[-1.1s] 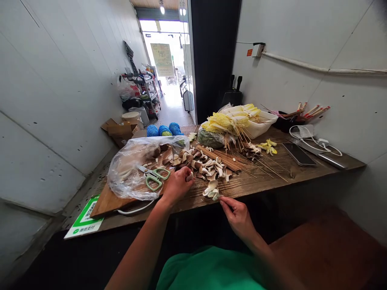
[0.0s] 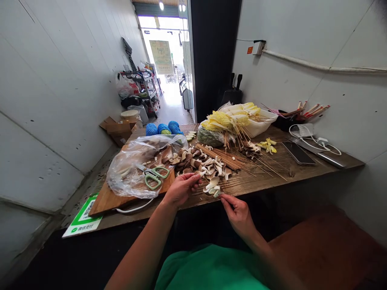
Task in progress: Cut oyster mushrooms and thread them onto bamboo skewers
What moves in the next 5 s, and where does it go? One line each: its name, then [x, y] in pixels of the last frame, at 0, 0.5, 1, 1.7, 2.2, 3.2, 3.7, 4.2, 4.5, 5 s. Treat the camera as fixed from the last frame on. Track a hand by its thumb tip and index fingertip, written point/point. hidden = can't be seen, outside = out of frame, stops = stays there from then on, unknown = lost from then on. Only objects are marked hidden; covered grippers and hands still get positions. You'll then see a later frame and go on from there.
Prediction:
broad oyster mushroom piece: hidden hidden hidden [187, 171] [198, 171] [202, 175] [198, 169] [201, 175] [201, 176] [205, 175]
left hand: [202, 177]/[201, 179] [204, 178]/[203, 182] [194, 174]/[192, 170] [189, 174]/[184, 172] [197, 170]/[194, 170] [203, 174]/[199, 174] [195, 170]/[191, 167] [200, 174]/[196, 171] [200, 175]/[200, 168] [201, 179]/[202, 177]

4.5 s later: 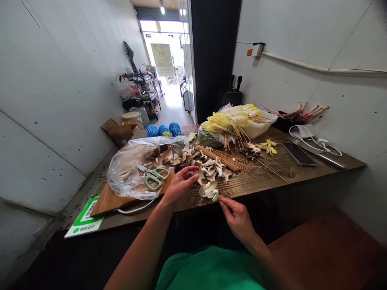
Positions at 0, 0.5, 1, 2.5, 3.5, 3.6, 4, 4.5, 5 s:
bamboo skewer of oyster mushrooms: [212, 193] [212, 191] [211, 191] [210, 186] [212, 187] [216, 186] [225, 185] [226, 185] [221, 187]
broad oyster mushroom piece: [201, 177] [206, 176] [204, 173] [206, 174] [207, 175] [212, 174] [221, 174] hidden hidden
pale oyster mushroom piece: hidden hidden hidden hidden hidden hidden hidden [200, 163] [197, 176]
left hand: [201, 176]/[200, 169] [201, 180]/[202, 178] [201, 178]/[199, 176] [203, 179]/[204, 178] [210, 183]/[211, 182] [208, 183]/[208, 177] [197, 170]/[198, 168] [197, 167]/[202, 163] [195, 178]/[199, 174]
right hand: [222, 204]/[215, 199] [221, 202]/[215, 198] [221, 203]/[214, 199] [219, 197]/[212, 195] [220, 197]/[213, 195] [225, 198]/[219, 195] [233, 197]/[228, 195] [235, 197]/[229, 195] [229, 199]/[223, 197]

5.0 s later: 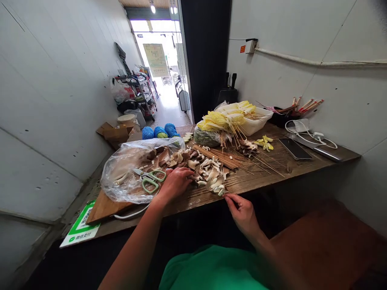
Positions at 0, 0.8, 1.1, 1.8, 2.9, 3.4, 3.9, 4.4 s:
bamboo skewer of oyster mushrooms: [218, 187] [212, 187] [212, 187] [211, 188] [209, 186] [209, 187] [250, 155] [261, 137]
pale oyster mushroom piece: [194, 176] [198, 172] [200, 175] [201, 176] [202, 177] [203, 180] hidden hidden
left hand: [191, 179]/[196, 175] [195, 174]/[195, 172] [199, 177]/[197, 173] [200, 177]/[197, 174] [200, 178]/[202, 178] [202, 179]/[202, 182] [183, 178]/[181, 175] [184, 186]/[183, 180]
right hand: [227, 198]/[221, 197] [222, 198]/[216, 196] [222, 199]/[216, 197] [222, 200]/[216, 197] [220, 198]/[214, 196] [219, 198]/[212, 197] [259, 169]/[253, 166] [268, 143]/[264, 146]

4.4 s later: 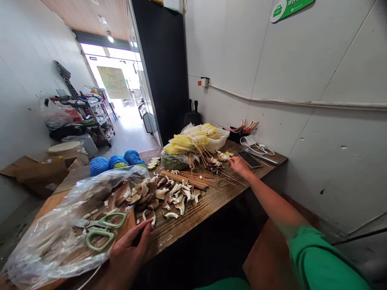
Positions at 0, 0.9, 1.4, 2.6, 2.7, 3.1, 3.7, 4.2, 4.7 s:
bamboo skewer of oyster mushrooms: [224, 157] [215, 168] stops
bamboo skewer of oyster mushrooms: hidden [189, 192] [186, 194] [186, 196] [185, 195] [185, 197] [182, 200] stops
left hand: [151, 227]/[150, 221] [195, 203]/[192, 196] [190, 202]/[191, 203] [182, 200]/[181, 202] [181, 200]/[181, 202] [184, 203]/[180, 204] [178, 201]/[177, 201] [173, 197]/[169, 198] [175, 199]/[169, 198]
right hand: [230, 161]/[228, 164] [190, 205]/[186, 209] [187, 211]/[180, 212] [186, 212]/[180, 220] [185, 213]/[180, 221] [185, 215]/[179, 222] [182, 218]/[179, 227] stops

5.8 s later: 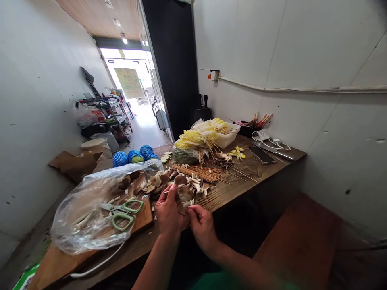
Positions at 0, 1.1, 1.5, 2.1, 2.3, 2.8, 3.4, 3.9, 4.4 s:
bamboo skewer of oyster mushrooms: [184, 194] [219, 166] [227, 159] [222, 162] stops
bunch of yellow cabbage skewers: [206, 135] [206, 135] [206, 135] [206, 135] [205, 131] [207, 127] [217, 100] [211, 121] [209, 119]
left hand: [176, 185]/[174, 185] [169, 215]/[169, 207] [172, 214]/[173, 208] [193, 153]/[192, 153] [200, 149]/[199, 147] [198, 148]/[195, 149] [199, 149]/[192, 155] [197, 150]/[196, 157] unknown

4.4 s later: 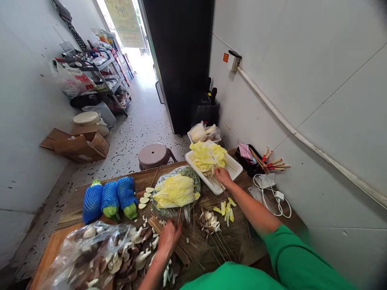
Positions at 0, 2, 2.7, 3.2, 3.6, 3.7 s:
right hand: [214, 169]/[216, 170] [221, 164]/[220, 170] [193, 211]/[195, 210] [180, 213]/[179, 217] [180, 207]/[179, 210] unknown

